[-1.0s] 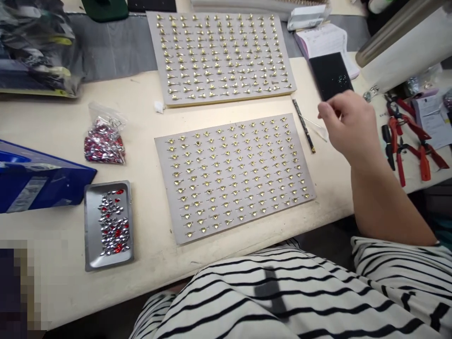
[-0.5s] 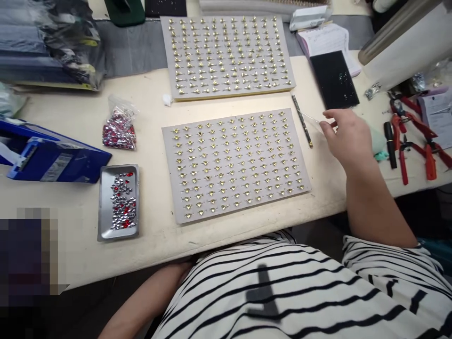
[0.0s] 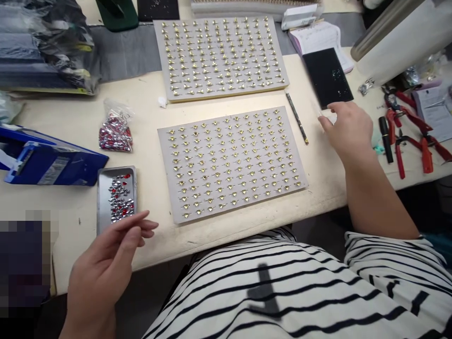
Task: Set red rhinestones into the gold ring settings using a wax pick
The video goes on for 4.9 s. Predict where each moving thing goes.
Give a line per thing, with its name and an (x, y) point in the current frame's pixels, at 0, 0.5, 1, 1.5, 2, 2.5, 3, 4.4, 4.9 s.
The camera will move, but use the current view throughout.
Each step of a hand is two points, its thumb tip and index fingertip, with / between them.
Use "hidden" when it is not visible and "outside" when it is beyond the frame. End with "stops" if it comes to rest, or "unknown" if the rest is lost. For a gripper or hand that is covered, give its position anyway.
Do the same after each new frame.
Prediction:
small white glue cone: (316, 117) (316, 117) (316, 117) (316, 117) (316, 117) (326, 116) (323, 137) stops
large clear glue piping bag: (329, 115) (329, 115) (329, 115) (329, 115) (329, 115) (329, 115) (338, 118) hidden (366, 114)
left hand: (138, 228)/(143, 213) (150, 206)/(140, 186) (160, 202)/(158, 183) (163, 201)/(162, 184) (161, 203)/(161, 188) (159, 209)/(160, 191) (161, 209)/(160, 188) (160, 204)/(159, 184) (162, 203)/(160, 182)
right hand: (321, 117)/(327, 109) (309, 153)/(304, 148) (303, 162)/(298, 155) (305, 161)/(301, 153) (335, 133)/(333, 129) (323, 135)/(329, 129) (335, 121)/(329, 115) unknown

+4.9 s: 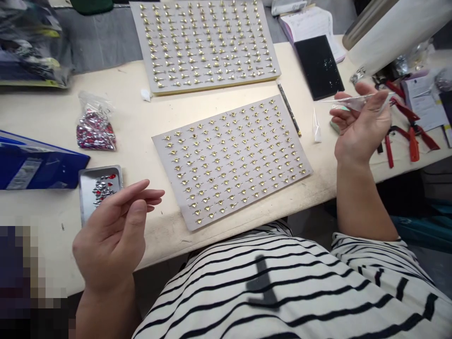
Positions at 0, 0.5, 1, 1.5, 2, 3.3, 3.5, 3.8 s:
large clear glue piping bag: (359, 103) (355, 110) (350, 125) (304, 129) (260, 110) (262, 117) (263, 118) (256, 117)
left hand: (151, 203)/(146, 181) (155, 202)/(148, 180) (162, 204)/(155, 186) (185, 217)/(190, 193) (169, 164)/(186, 144) (188, 134)/(205, 130) (188, 133)/(204, 131) (170, 132)/(188, 113)
right hand: (387, 88)/(356, 87) (369, 98)/(347, 97) (346, 122)/(350, 107) (319, 112)/(291, 104) (263, 96)/(231, 97) (249, 113)/(232, 101) (251, 114)/(233, 105) (243, 116)/(231, 93)

